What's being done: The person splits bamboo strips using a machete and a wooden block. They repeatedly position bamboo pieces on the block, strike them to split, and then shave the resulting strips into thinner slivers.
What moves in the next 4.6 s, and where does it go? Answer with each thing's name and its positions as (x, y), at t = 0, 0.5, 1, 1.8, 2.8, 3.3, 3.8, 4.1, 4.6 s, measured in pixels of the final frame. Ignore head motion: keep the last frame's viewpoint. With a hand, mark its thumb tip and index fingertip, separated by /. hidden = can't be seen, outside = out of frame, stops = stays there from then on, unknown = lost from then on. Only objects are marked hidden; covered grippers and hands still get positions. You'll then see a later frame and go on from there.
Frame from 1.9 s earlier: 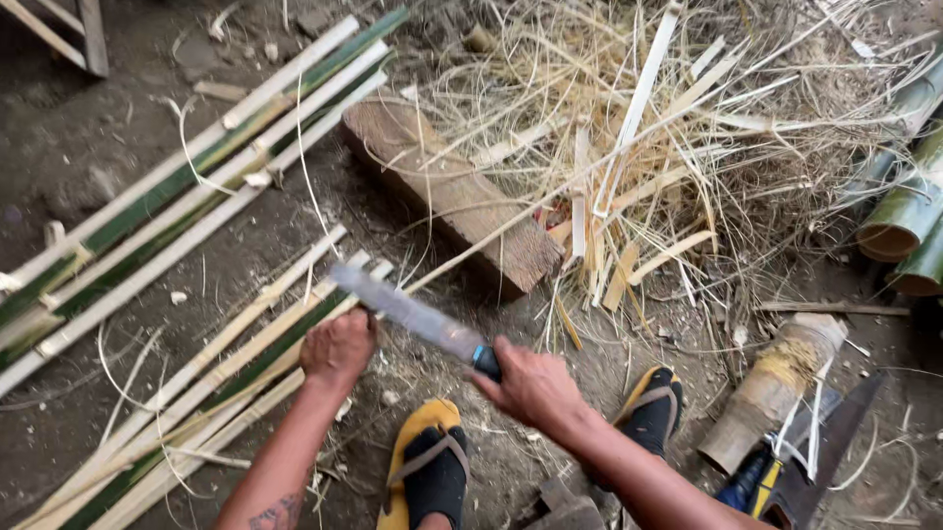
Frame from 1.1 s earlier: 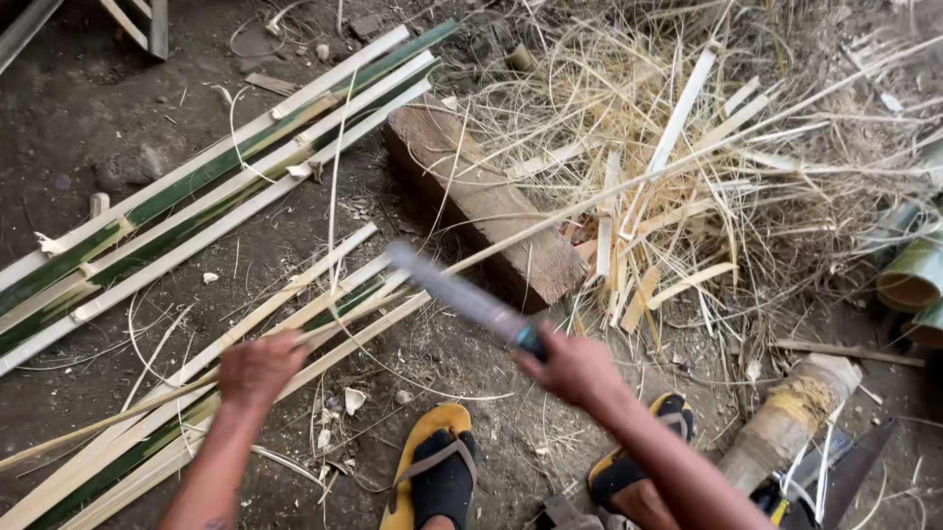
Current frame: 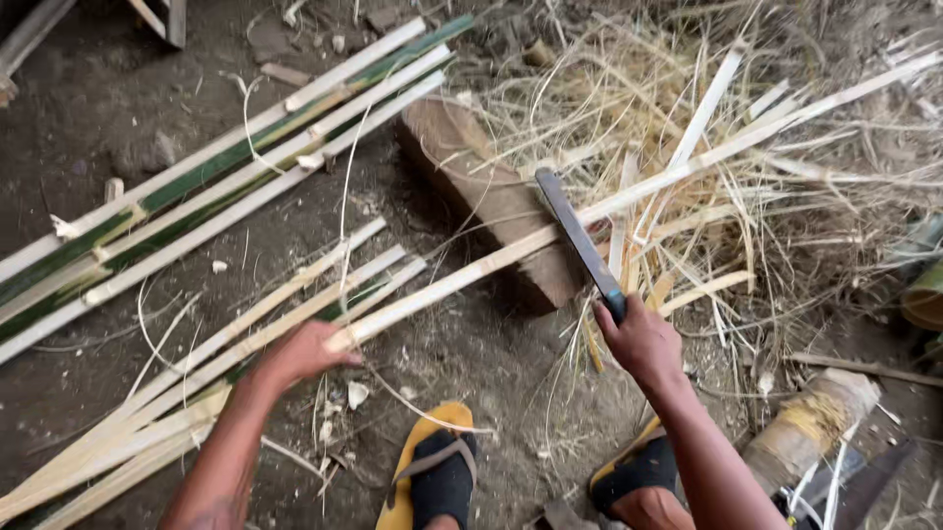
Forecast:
machete with dark handle: (582, 247) (466, 313) (485, 294) (677, 213) (466, 329) (592, 244) (458, 320) (461, 315) (449, 329)
pale shaved bamboo strip: (435, 291) (430, 295) (431, 297) (412, 314) (426, 307) (402, 314) (436, 291) (429, 294) (404, 315)
left hand: (360, 353)/(349, 333) (419, 321)/(407, 339) (408, 323)/(388, 344) (344, 354)/(324, 369) (376, 324)/(374, 333) (302, 366)/(299, 363) (391, 320)/(383, 331) (392, 326)/(383, 343) (347, 346)/(342, 354)
right hand: (591, 306)/(622, 315) (507, 371)/(538, 358) (504, 367)/(536, 352) (674, 266)/(703, 283) (515, 379)/(546, 369) (612, 311)/(624, 317) (494, 375)/(529, 365) (497, 371)/(526, 364) (509, 382)/(536, 360)

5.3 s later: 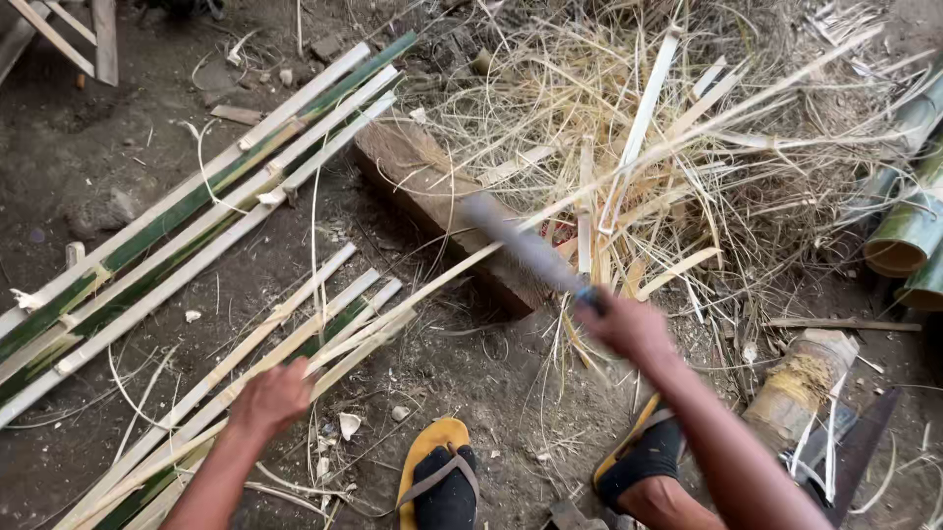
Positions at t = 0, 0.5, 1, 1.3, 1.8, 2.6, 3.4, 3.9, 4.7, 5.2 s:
machete with dark handle: (533, 255) (442, 318) (561, 237) (451, 313) (511, 274) (558, 248) (583, 238) (436, 335) (512, 273) (583, 232)
pale shaved bamboo strip: (383, 321) (391, 309) (395, 318) (393, 308) (394, 317) (348, 345) (348, 365) (370, 348) (364, 352) (363, 346)
left hand: (302, 378)/(301, 386) (397, 319)/(388, 333) (357, 351)/(334, 376) (332, 358)/(323, 377) (422, 305)/(415, 299) (297, 377)/(294, 379) (346, 361)/(340, 376) (389, 342)/(386, 342) (382, 345)/(376, 359) (378, 341)/(364, 358)
right hand: (582, 314)/(599, 311) (498, 366)/(526, 361) (563, 301)/(591, 312) (504, 369)/(528, 357) (526, 343)/(550, 350) (574, 310)/(598, 311) (597, 290)/(623, 297) (493, 375)/(518, 363) (568, 321)/(581, 314) (637, 266)/(649, 267)

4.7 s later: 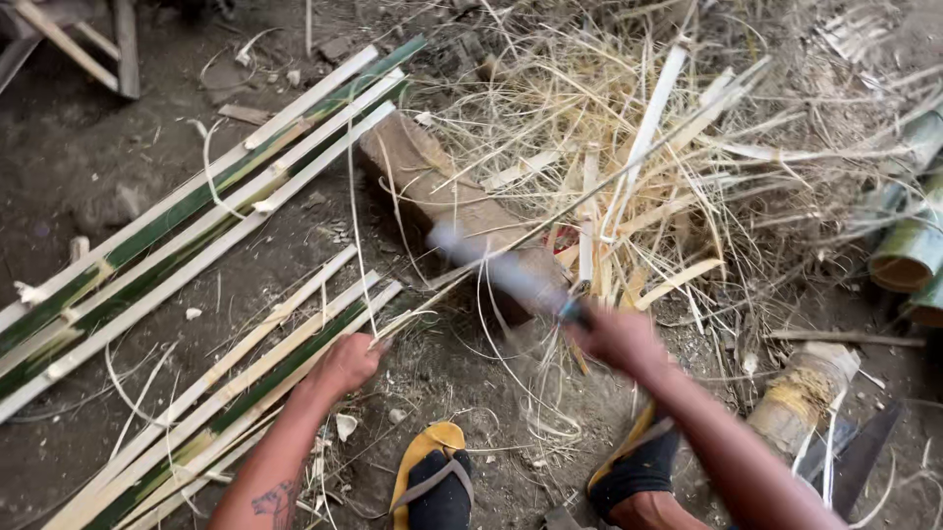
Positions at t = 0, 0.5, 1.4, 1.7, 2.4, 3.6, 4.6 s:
machete with dark handle: (513, 277) (587, 238) (545, 242) (529, 251) (511, 280) (481, 282) (492, 278)
pale shaved bamboo strip: (361, 350) (360, 344) (382, 335) (374, 345) (361, 337) (372, 338) (341, 352)
left hand: (379, 344)/(372, 358) (375, 340)/(361, 356) (423, 311)/(409, 333) (421, 319)/(408, 340) (352, 343)/(344, 366) (400, 318)/(396, 332) (336, 359)/(333, 374)
right hand: (567, 328)/(581, 321) (640, 276)/(652, 277) (571, 309)/(589, 310) (553, 316)/(579, 316) (571, 327)/(590, 321) (521, 344)/(545, 337) (540, 333)/(569, 336)

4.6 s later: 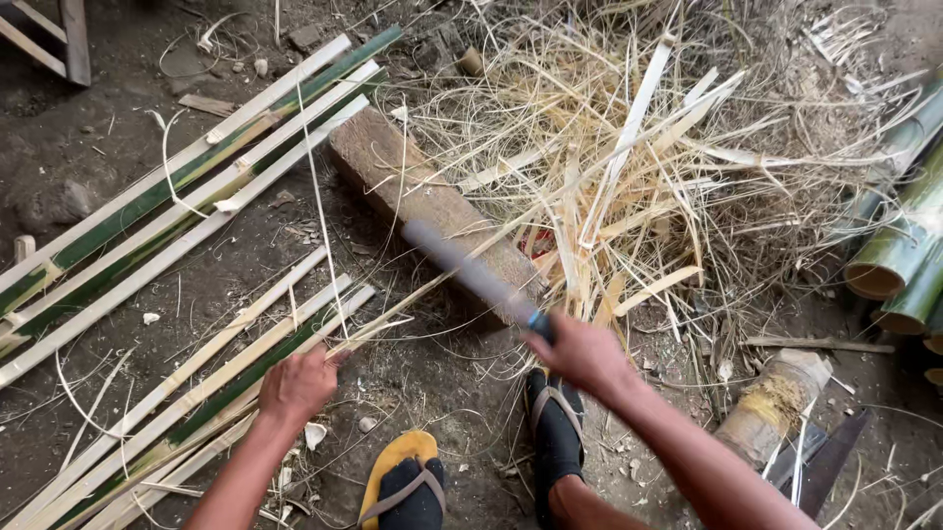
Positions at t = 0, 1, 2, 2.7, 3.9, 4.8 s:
machete with dark handle: (480, 281) (610, 209) (522, 261) (479, 304) (475, 330) (645, 186)
pale shaved bamboo strip: (327, 356) (330, 361) (336, 370) (339, 362) (331, 375) (361, 352)
left hand: (322, 363)/(319, 378) (330, 372)/(317, 392) (415, 324)/(398, 342) (375, 344)/(372, 337) (377, 350)/(380, 347) (387, 336)/(377, 354)
right hand: (529, 337)/(558, 339) (616, 274)/(629, 287) (541, 326)/(572, 327) (535, 365)/(556, 348) (537, 367)/(559, 352) (648, 236)/(671, 253)

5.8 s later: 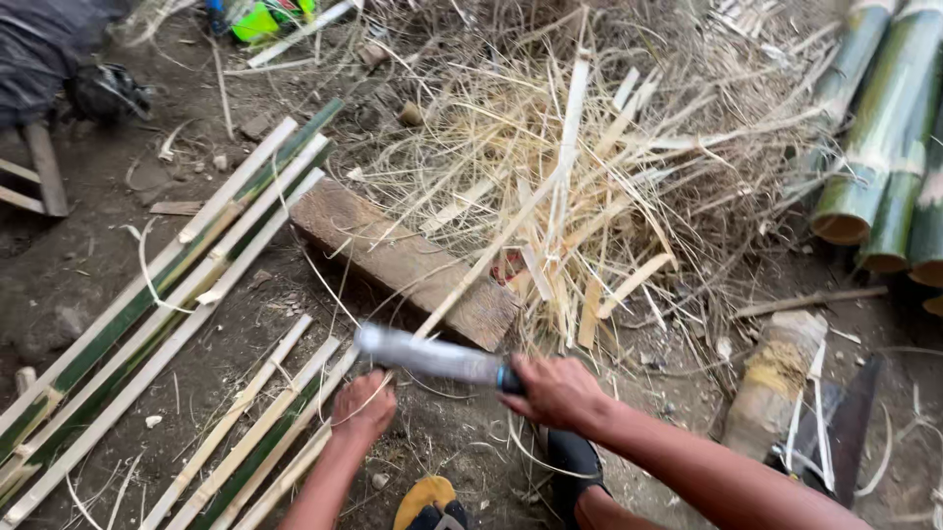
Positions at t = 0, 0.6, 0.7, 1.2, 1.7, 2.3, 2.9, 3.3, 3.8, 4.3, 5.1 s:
machete with dark handle: (445, 362) (573, 202) (619, 170) (450, 314) (583, 190) (560, 246) (547, 249) stops
pale shaved bamboo strip: (354, 403) (349, 400) (348, 402) (340, 402) (320, 429) (259, 382) (259, 382) (259, 382) (219, 427) outside outside
long thin bamboo slivers: hidden hidden hidden (329, 292) (316, 307) (418, 313) (414, 373) hidden hidden hidden hidden
left hand: (382, 383)/(377, 384) (378, 383)/(380, 387) (375, 383)/(380, 393) (387, 375)/(376, 378) (351, 405)/(340, 425) (452, 303)/(459, 296) (514, 464)/(507, 457) (324, 375)/(305, 350) (250, 408)/(248, 405) outside (221, 410)/(174, 403)
right hand: (501, 378)/(524, 355) (607, 250)/(628, 252) (633, 211)/(659, 221) (498, 364)/(526, 351) (599, 240)/(621, 250) (551, 316)/(571, 282) (447, 451)/(456, 456) (613, 128)/(639, 130) (430, 184)/(432, 152) (306, 318)/(343, 316) (349, 269)/(338, 256)

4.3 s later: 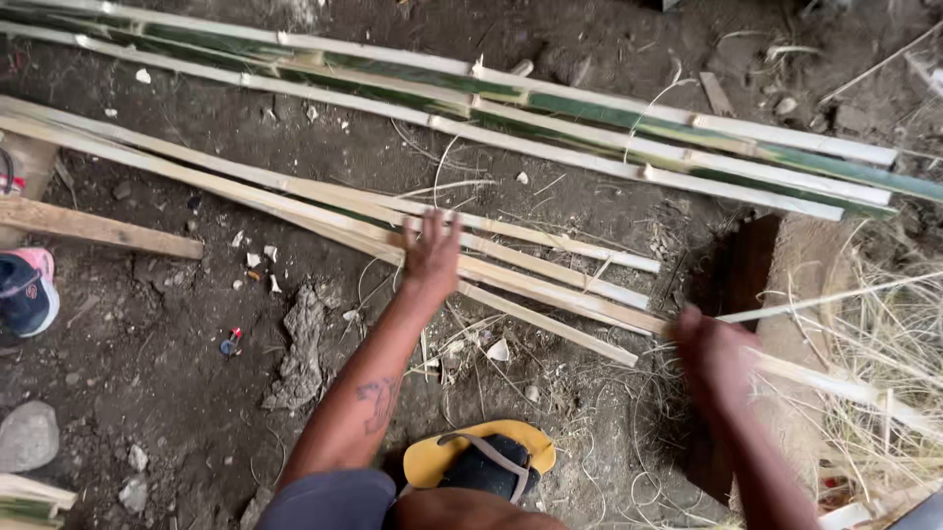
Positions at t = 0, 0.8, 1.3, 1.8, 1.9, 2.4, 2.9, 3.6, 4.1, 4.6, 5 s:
machete with dark handle: outside outside outside outside outside outside outside outside (703, 528) (711, 518) (686, 481)
pale shaved bamboo strip: (398, 241) (407, 173) (581, 283) stops
green-backed bamboo strip: (435, 122) (435, 122) (507, 148) (614, 204) (683, 284) (674, 339) (836, 514) (794, 438) (821, 438) (788, 406) (866, 485)
left hand: (442, 263)/(457, 205) (565, 247)/(562, 204) (629, 201)/(629, 196) (676, 226)/(685, 222) (755, 292)/(762, 292) (611, 317)/(637, 270) (825, 445)/(838, 437) (720, 387)/(746, 385) (631, 306)/(648, 304) (629, 356)/(660, 290) (614, 323)/(617, 310)
right hand: (689, 310)/(692, 341) (786, 362)/(801, 346) (774, 446)/(803, 433) outside outside outside outside outside outside (622, 518)/(622, 525) (622, 502)/(642, 504)

